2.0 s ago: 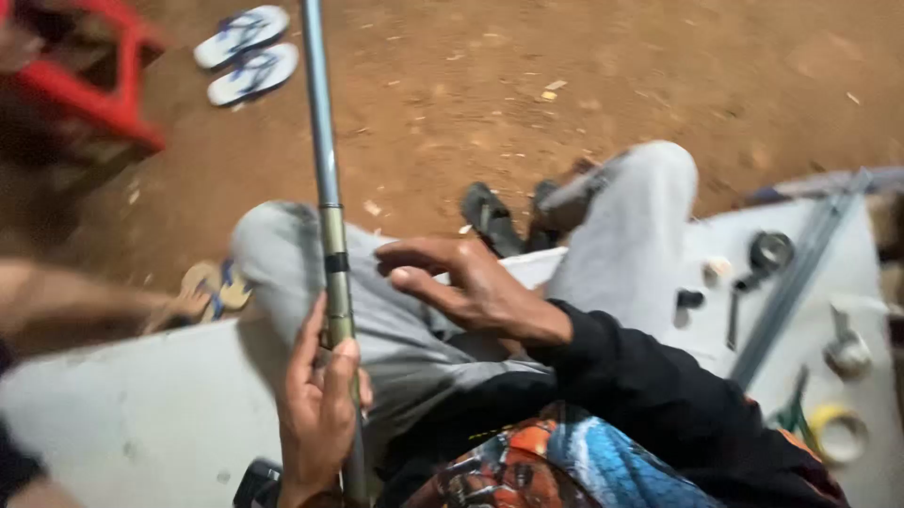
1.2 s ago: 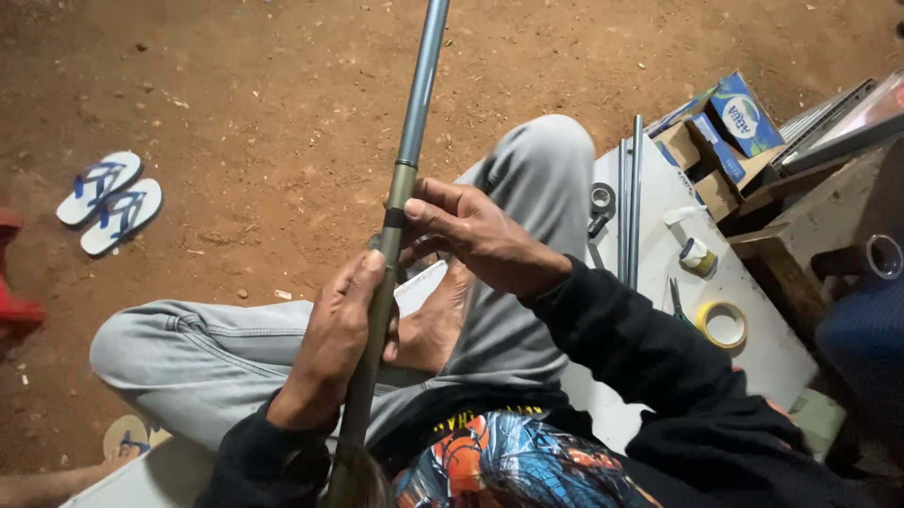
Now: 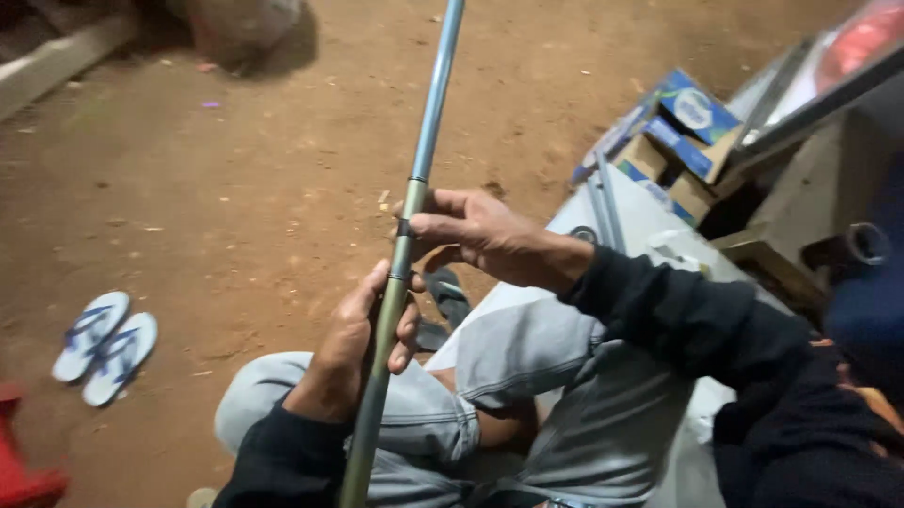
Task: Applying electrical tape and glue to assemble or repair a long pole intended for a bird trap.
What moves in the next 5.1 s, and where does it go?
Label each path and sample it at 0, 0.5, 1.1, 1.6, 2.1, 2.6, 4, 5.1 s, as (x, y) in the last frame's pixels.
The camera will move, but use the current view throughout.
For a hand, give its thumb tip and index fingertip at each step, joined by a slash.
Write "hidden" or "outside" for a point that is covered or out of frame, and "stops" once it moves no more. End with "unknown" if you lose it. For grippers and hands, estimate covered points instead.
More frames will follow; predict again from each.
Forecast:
olive and blue telescopic pole: (401, 257) (424, 225) (413, 237) (413, 248) (414, 251) (414, 253) (444, 265) (455, 248)
left hand: (379, 266)/(421, 290) (398, 243)/(437, 270) (392, 266)/(415, 277) (393, 263)/(421, 276) (396, 266)/(420, 280) (396, 267)/(420, 275) (415, 282)/(451, 303) (421, 303)/(447, 324)
right hand: (418, 220)/(394, 220) (435, 208)/(424, 210) (421, 225)/(405, 234) (422, 207)/(409, 206) (422, 212)/(410, 214) (416, 236)/(414, 235) (496, 137)/(473, 137) (515, 112)/(486, 111)

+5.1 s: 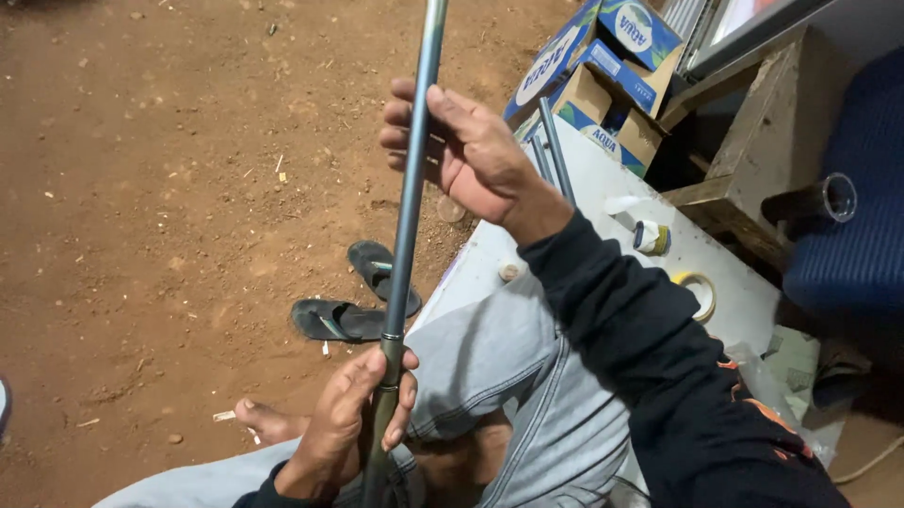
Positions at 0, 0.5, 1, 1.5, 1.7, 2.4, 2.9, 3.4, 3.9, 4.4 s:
olive and blue telescopic pole: (400, 282) (393, 298) (392, 301) (383, 298) (370, 321) (357, 358) (354, 368) (352, 383) (353, 387) (351, 409)
left hand: (373, 353)/(411, 363) (385, 355)/(411, 360) (389, 364)/(413, 363) (383, 364)/(408, 362) (374, 357)/(395, 352) (356, 351)/(368, 319) (343, 347)/(367, 320) (332, 346)/(368, 319) (334, 344)/(370, 320) (324, 339)/(369, 324)
right hand: (439, 87)/(400, 89) (396, 131)/(403, 140) (390, 152)/(403, 152) (395, 139)/(375, 145) (369, 237)/(373, 226) (359, 275)/(347, 274) (356, 286)/(342, 289) (354, 296)/(343, 297) (352, 304)/(345, 304) (354, 321)/(339, 316)

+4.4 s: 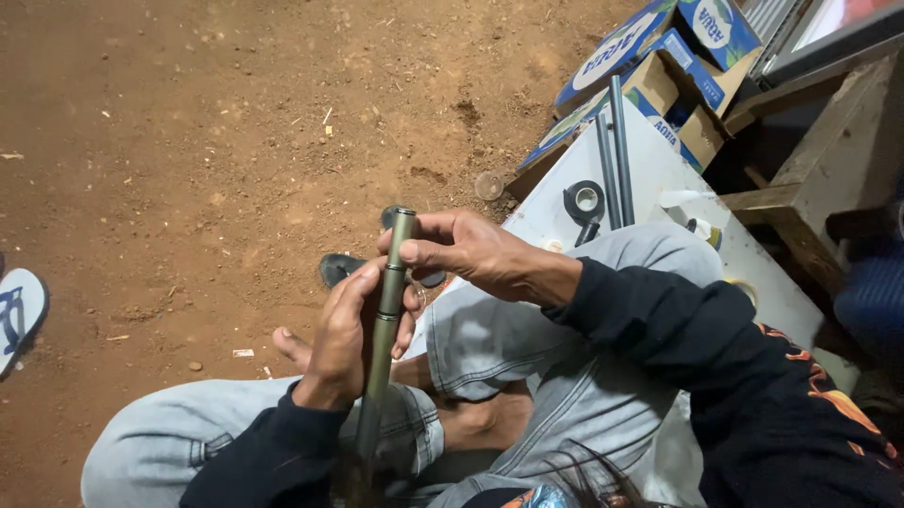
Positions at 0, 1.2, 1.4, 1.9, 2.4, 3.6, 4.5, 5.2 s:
olive and blue telescopic pole: (383, 339) (398, 330) (378, 316) (315, 280) (369, 297) (414, 338) (417, 387) (440, 450)
black electrical tape roll: (583, 199) (583, 199) (583, 199) (583, 199) (583, 199) (730, 161) (545, 325) (467, 336)
left hand: (368, 266)/(412, 262) (393, 254)/(411, 262) (379, 247)/(395, 258) (311, 231)/(331, 247) (374, 233)/(384, 244) (437, 264)/(426, 235) (448, 315)/(427, 279) (497, 351)/(465, 285)
right hand: (404, 250)/(384, 248) (488, 483)/(476, 477) (497, 469)/(483, 462) (792, 304)/(788, 290) (605, 220)/(609, 204) (747, 189)/(767, 160) (577, 334)/(589, 302) (496, 350)/(498, 320)

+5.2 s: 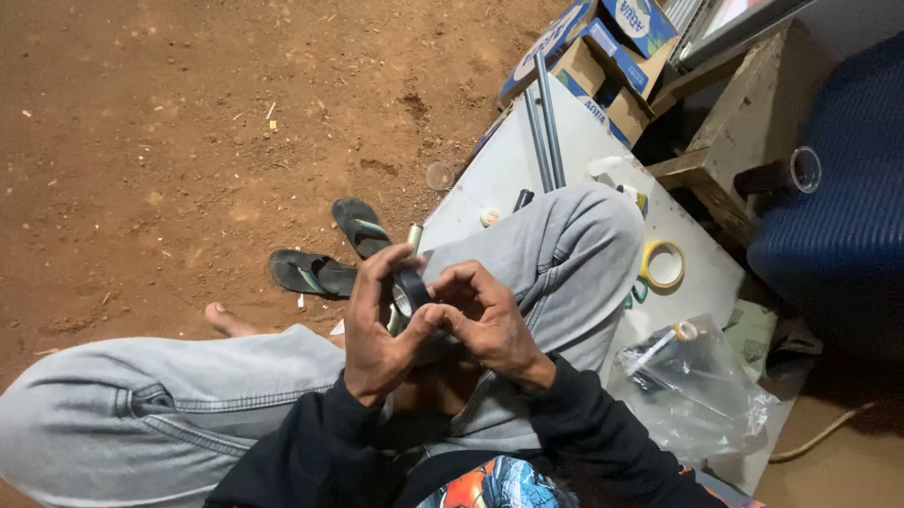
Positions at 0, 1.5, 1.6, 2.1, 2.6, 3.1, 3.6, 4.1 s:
olive and blue telescopic pole: (387, 402) (381, 365) (348, 425) stops
black electrical tape roll: (408, 295) (379, 307) (378, 309) (370, 326) (374, 329) (378, 328) stops
green-handled scissors: (636, 292) (639, 323) (681, 299) (496, 329) (454, 322) (457, 324) (488, 299) (428, 288)
left hand: (435, 303)/(403, 248) (384, 327)/(371, 262) (384, 331)/(364, 258) (388, 347)/(339, 250) (395, 349)/(343, 250) (395, 347)/(347, 249) (396, 345)/(347, 248) (406, 339)/(348, 247)
right hand: (440, 313)/(441, 287) (644, 323)/(632, 308) (674, 322)/(661, 302) (491, 389)/(468, 302) (472, 381)/(441, 305) (472, 377)/(439, 307) (478, 333)/(455, 287) (409, 328)/(407, 277)

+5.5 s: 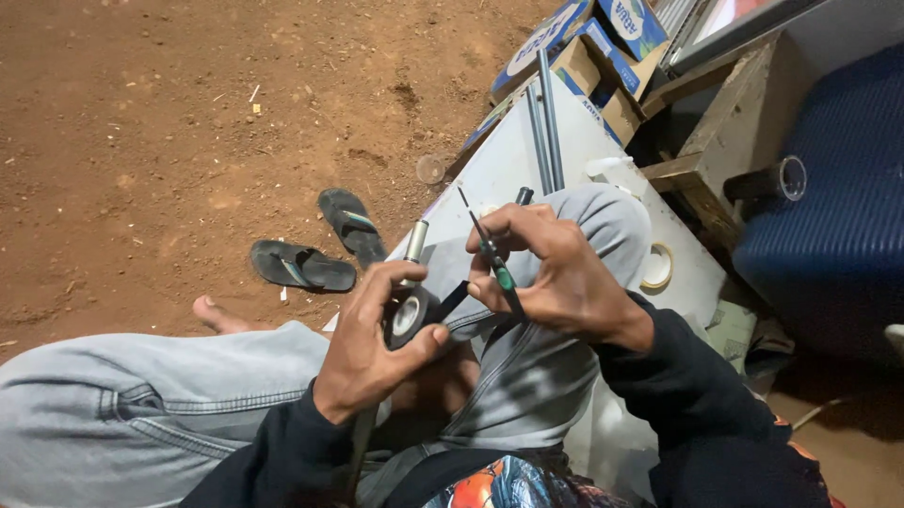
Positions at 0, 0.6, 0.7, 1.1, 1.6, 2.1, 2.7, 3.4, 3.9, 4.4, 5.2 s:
olive and blue telescopic pole: (367, 416) (367, 416) (367, 416) (367, 416) (367, 416) (367, 416) (367, 416) (367, 416) (382, 353) (372, 330) (385, 321)
black electrical tape roll: (410, 317) (422, 322) (429, 324) (362, 325) (354, 318) (383, 341) (329, 371) (370, 308) (480, 192) (478, 199) (456, 228)
green-handled scissors: (492, 257) (452, 260) (464, 264) (702, 216) hidden hidden hidden hidden hidden hidden hidden
left hand: (444, 333)/(419, 279) (422, 316)/(422, 310) (415, 318)/(415, 311) (357, 284)/(364, 285) (333, 270)/(342, 268) (356, 332)/(357, 321) (340, 396)/(329, 388) (363, 337)/(353, 333) (400, 254)/(405, 260) (385, 224)/(406, 236) (381, 228)/(409, 243)
right hand: (472, 294)/(477, 255) (450, 299)/(455, 252) (456, 301)/(463, 251) (657, 232)/(679, 215) (629, 293)/(625, 281) (406, 372)/(392, 301) (325, 407)/(325, 349) (375, 337)/(364, 327) (501, 171)/(489, 168) (492, 188)/(476, 186) (424, 234)/(430, 236)

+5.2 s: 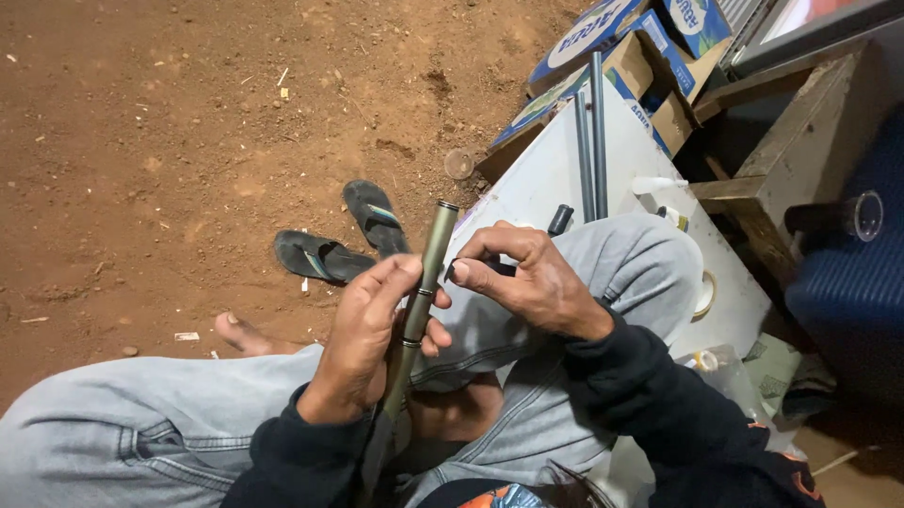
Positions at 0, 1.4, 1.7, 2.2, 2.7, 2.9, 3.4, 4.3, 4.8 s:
black electrical tape roll: (492, 268) (493, 277) (493, 279) (494, 274) (490, 275) (495, 272) (498, 266) (501, 267) (510, 275)
left hand: (410, 262)/(438, 276) (422, 267)/(427, 262) (416, 263)/(427, 266) (415, 261)/(430, 264) (419, 267)/(427, 248) (419, 267)/(432, 263) (438, 282)/(439, 283) (428, 280)/(459, 304) (441, 283)/(437, 286)
right hand: (456, 274)/(462, 273) (447, 282)/(452, 289) (447, 280)/(451, 286) (451, 274)/(453, 278) (452, 280)/(440, 280) (457, 279)/(443, 275) (464, 263)/(453, 256) (467, 271)/(457, 276) (468, 270)/(474, 252)

